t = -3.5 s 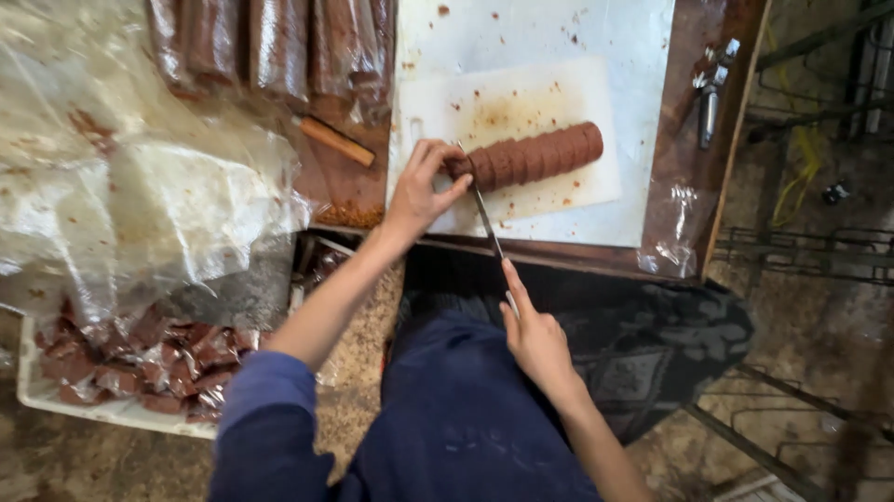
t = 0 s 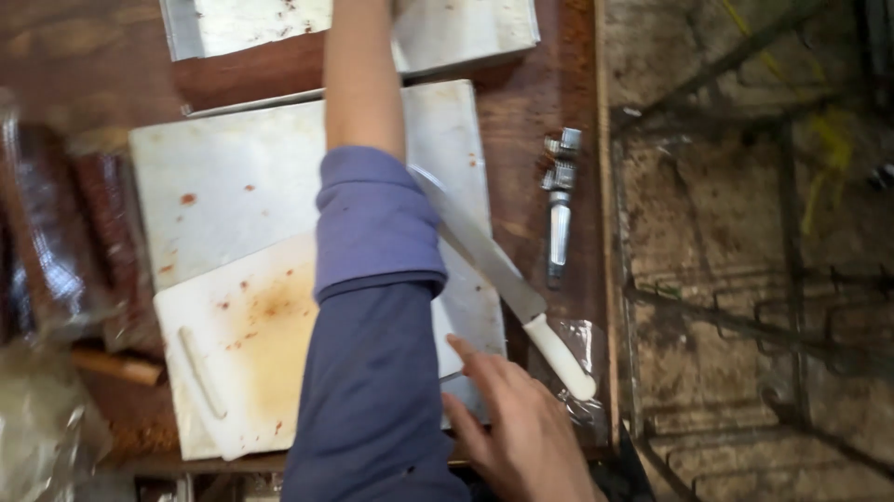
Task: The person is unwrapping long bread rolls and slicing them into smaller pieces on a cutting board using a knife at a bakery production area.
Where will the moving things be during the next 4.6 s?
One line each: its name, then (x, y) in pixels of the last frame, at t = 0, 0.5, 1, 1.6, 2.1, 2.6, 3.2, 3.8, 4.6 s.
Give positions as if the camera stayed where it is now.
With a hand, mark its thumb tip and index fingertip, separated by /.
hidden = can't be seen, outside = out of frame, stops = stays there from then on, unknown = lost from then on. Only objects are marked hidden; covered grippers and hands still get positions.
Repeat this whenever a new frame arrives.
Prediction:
whole brown bread roll: hidden hidden (386, 1) (415, 344) (385, 420) (419, 356) (346, 412) (425, 365) (364, 379)
clear plastic wrapper: hidden hidden (386, 1) (419, 339) (387, 424) (393, 346) (243, 298) outside hidden
right hand: (447, 396)/(448, 334) (455, 407)/(445, 329) (478, 341)/(493, 291) (382, 375)/(403, 305) (435, 406)/(362, 334) (381, 368)/(405, 296) (323, 418)/(330, 332) (395, 375)/(415, 317) (367, 398)/(377, 334)

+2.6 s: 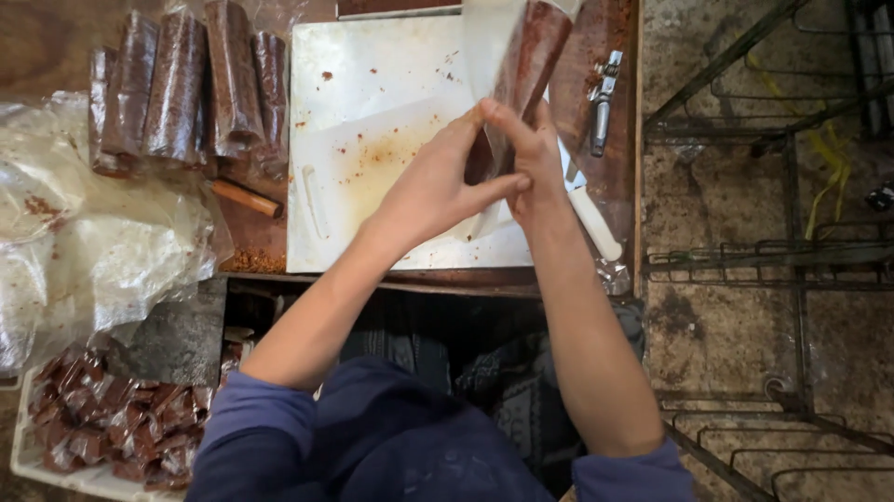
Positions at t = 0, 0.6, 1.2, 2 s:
whole brown bread roll: (518, 86) (463, 126) (504, 143) (463, 142)
clear plastic wrapper: (503, 77) (359, 125) (58, 236) hidden
left hand: (525, 177)/(500, 97) (179, 97)/(181, 96) outside (332, 161)/(348, 142)
right hand: (492, 96)/(501, 79) (472, 75)/(456, 81) (490, 129)/(496, 122) (472, 134)/(473, 120)

